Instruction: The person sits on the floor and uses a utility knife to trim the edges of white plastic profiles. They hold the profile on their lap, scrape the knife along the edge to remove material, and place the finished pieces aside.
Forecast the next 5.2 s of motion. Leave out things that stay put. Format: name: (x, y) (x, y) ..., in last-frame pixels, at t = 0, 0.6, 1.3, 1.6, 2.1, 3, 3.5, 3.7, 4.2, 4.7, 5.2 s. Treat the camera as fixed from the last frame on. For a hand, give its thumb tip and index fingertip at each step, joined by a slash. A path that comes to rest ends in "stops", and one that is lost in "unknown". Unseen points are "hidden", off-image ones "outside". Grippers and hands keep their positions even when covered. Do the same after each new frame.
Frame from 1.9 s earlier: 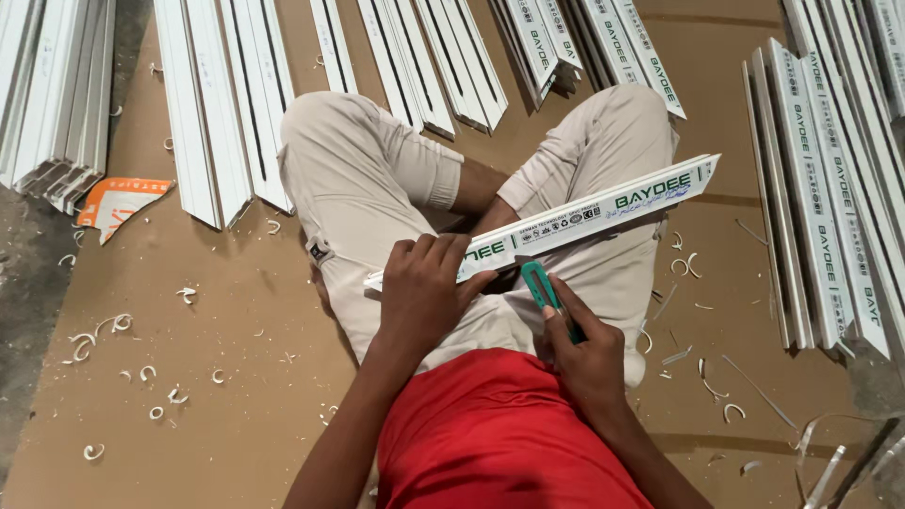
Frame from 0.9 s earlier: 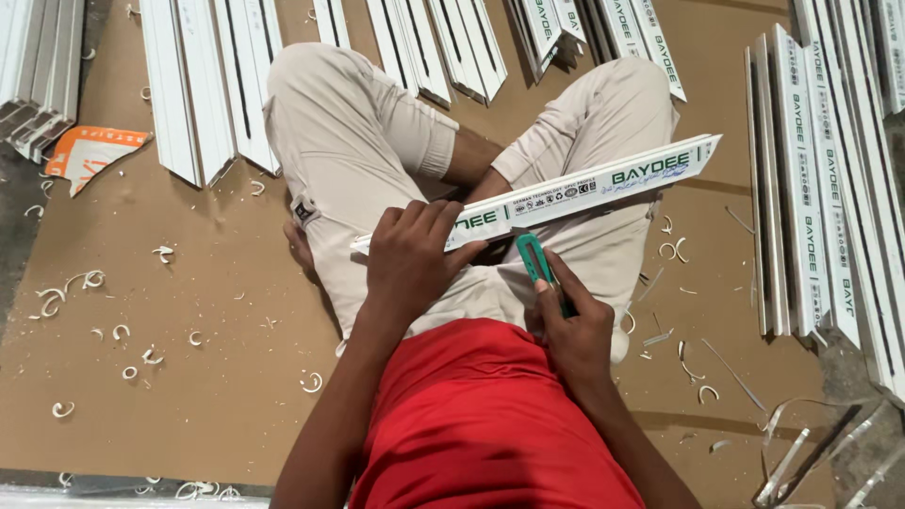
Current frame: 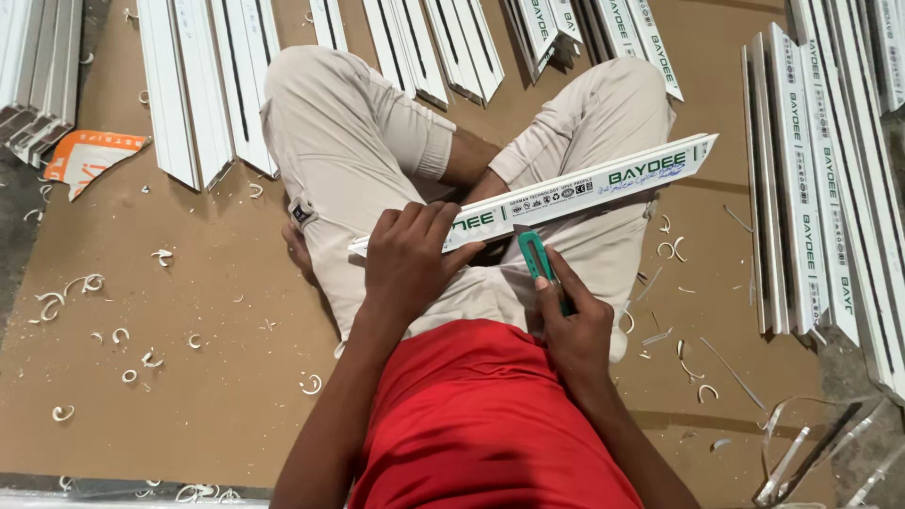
left hand: (480, 246)/(452, 206) (482, 246)/(454, 206) (481, 246)/(454, 207) (482, 245)/(455, 207) (482, 246)/(455, 209) (492, 241)/(500, 205) (492, 236)/(499, 209) stops
right hand: (540, 283)/(550, 248) (528, 280)/(538, 242) (527, 279)/(531, 244) (526, 279)/(528, 245) (524, 281)/(531, 241) (542, 279)/(554, 248) stops

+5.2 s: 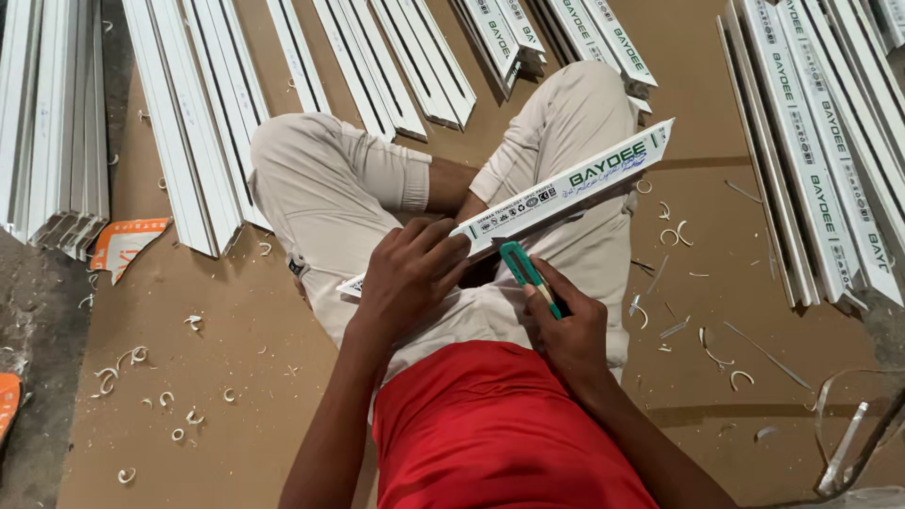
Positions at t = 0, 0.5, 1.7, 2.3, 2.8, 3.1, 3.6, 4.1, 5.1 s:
green utility knife: (529, 277) (531, 276) (530, 279) (528, 278) (526, 273) (530, 270) (557, 254) (631, 202) outside
white BAYDEE plastic profile: (513, 212) (516, 212) (509, 217) (499, 216) (498, 217) (490, 217) (526, 209) (529, 214) (545, 213)
left hand: (467, 265)/(461, 246) (468, 265)/(460, 249) (468, 265)/(442, 228) (466, 269)/(440, 227) (466, 266)/(440, 228) (472, 258)/(452, 216) (503, 243)/(496, 231) (481, 241)/(474, 221) (518, 246)/(516, 228)
right hand: (527, 291)/(532, 258) (528, 290)/(533, 257) (528, 294)/(532, 261) (529, 293)/(532, 259) (528, 287)/(526, 257) (531, 283)/(532, 252) (563, 274)/(566, 253) (546, 218)/(545, 199) outside

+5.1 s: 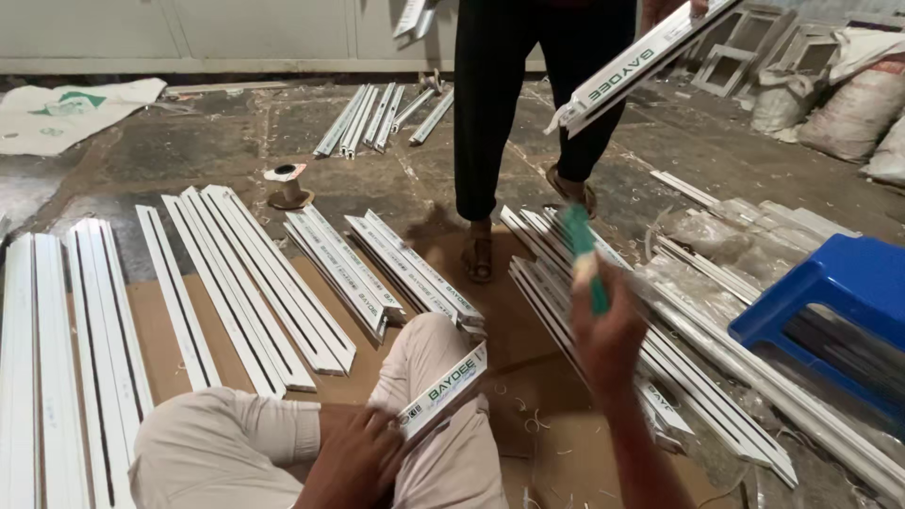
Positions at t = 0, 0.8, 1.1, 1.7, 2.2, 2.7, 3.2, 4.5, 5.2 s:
green utility knife: (584, 257) (591, 111) (600, 260) (574, 402) (386, 477) (392, 481) (387, 488) (383, 486) (396, 482)
white BAYDEE plastic profile: (413, 417) (305, 481) (305, 481) (305, 481) (320, 444) (324, 439) (333, 438) (349, 432) (338, 433)
left hand: (403, 452)/(400, 435) (565, 112)/(567, 122) (560, 131)/(558, 134) (283, 412)/(250, 383) (322, 482)/(298, 452) (320, 484)/(294, 450) (322, 475)/(319, 455) (322, 474)/(316, 461) (234, 472)/(229, 481)
right hand: (580, 280)/(598, 258) (591, 131)/(600, 99) (605, 267)/(613, 252) (581, 418)/(585, 395) (395, 502)/(395, 476) (397, 497)/(402, 468) (391, 503)/(394, 474) (389, 501)/(392, 471) (400, 502)/(405, 474)

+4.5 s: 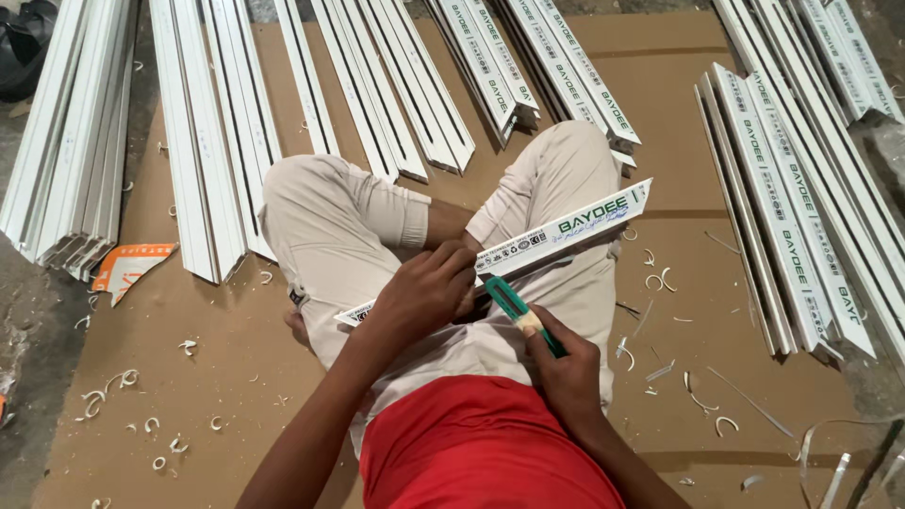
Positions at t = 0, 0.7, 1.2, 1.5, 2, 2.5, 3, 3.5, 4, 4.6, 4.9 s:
green utility knife: (522, 314) (535, 313) (522, 305) (506, 308) (506, 310) (513, 313) (515, 319) (514, 319) (520, 318) (504, 324) (499, 324)
left hand: (469, 292)/(465, 278) (395, 273)/(389, 279) (455, 335)/(462, 338) (475, 348)/(471, 340) (477, 356)/(475, 352) (471, 351)/(469, 345) (476, 358)/(473, 353) (479, 370)/(469, 345) (461, 381)/(445, 383) (464, 363)/(462, 346) (473, 363)/(472, 351)
right hand: (528, 329)/(532, 303) (538, 332)/(543, 308) (519, 355)/(510, 338) (499, 355)/(499, 339) (503, 352)/(501, 341) (497, 366)/(501, 339) (503, 359)/(505, 345) (504, 361)/(508, 348) (509, 359)/(511, 345) (502, 362)/(495, 349) (493, 361)/(489, 348)

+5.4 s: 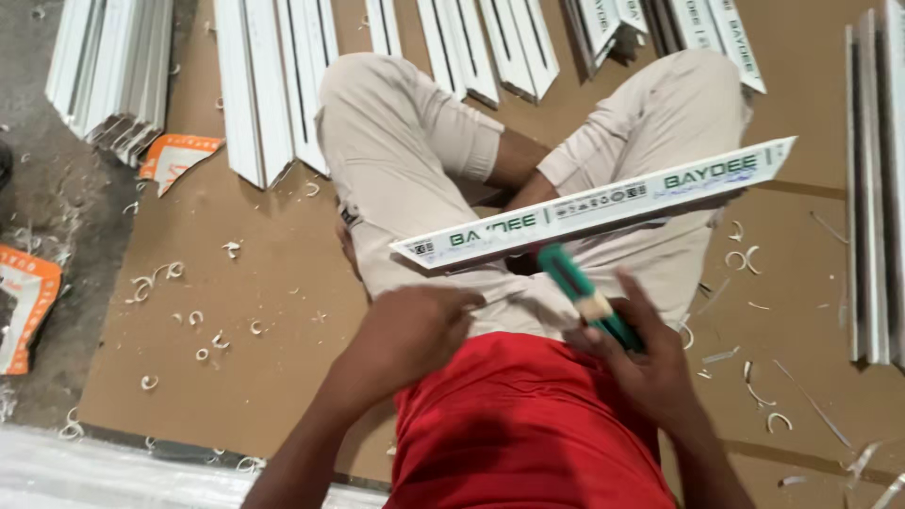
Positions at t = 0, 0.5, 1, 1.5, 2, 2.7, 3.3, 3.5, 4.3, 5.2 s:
green utility knife: (587, 298) (594, 372) (589, 368) (590, 288) (569, 313) (567, 312) (562, 316) (562, 316) (604, 283) (601, 286)
white BAYDEE plastic profile: (594, 208) (594, 208) (594, 208) (594, 208) (594, 208) (594, 208) (594, 208) (594, 208) (594, 208) (569, 207)
left hand: (474, 320)/(480, 305) (499, 446)/(478, 416) (493, 440)/(498, 390) (410, 409)/(387, 401) (450, 334)/(446, 324) (467, 322)/(468, 320) (475, 330)/(467, 324) (479, 329)/(467, 325) (502, 287)/(494, 269) (515, 278)/(531, 230)
right hand: (592, 329)/(606, 277) (635, 397)/(599, 363) (629, 392)/(596, 358) (597, 312)/(591, 279) (586, 317)/(582, 303) (582, 317)/(581, 305) (578, 317)/(573, 308) (577, 317)/(572, 308) (621, 310)/(614, 278) (612, 311)/(609, 281)

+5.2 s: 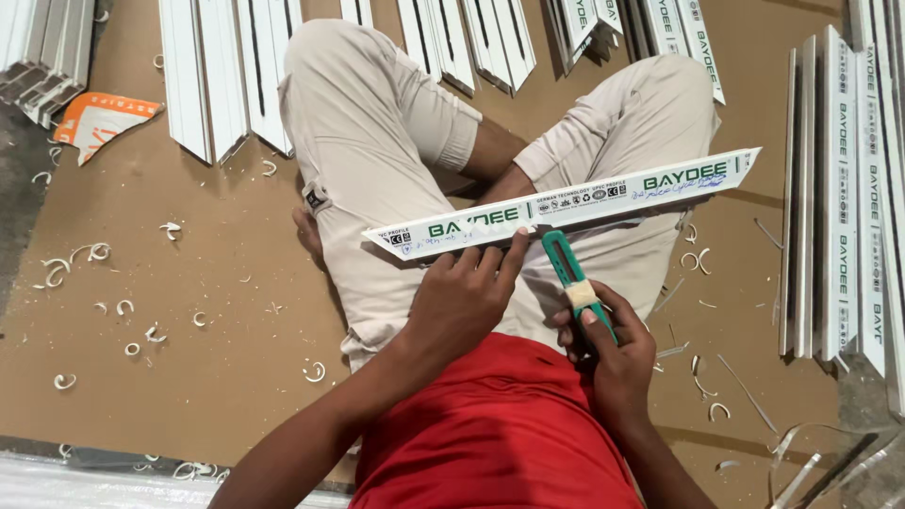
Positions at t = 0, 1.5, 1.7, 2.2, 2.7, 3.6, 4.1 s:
green utility knife: (577, 287) (583, 292) (564, 303) (517, 279) (472, 255) (470, 194) (470, 169)
left hand: (498, 274)/(520, 227) (535, 272)/(532, 259) (565, 286)/(563, 283) (519, 253)/(527, 247) (495, 271)/(473, 222) (480, 224)/(496, 192) (466, 191)/(503, 189)
right hand: (587, 313)/(584, 283) (600, 318)/(588, 289) (571, 333)/(571, 298) (551, 320)/(541, 300) (547, 314)/(547, 295) (536, 278)/(548, 265) (541, 265)/(550, 247)

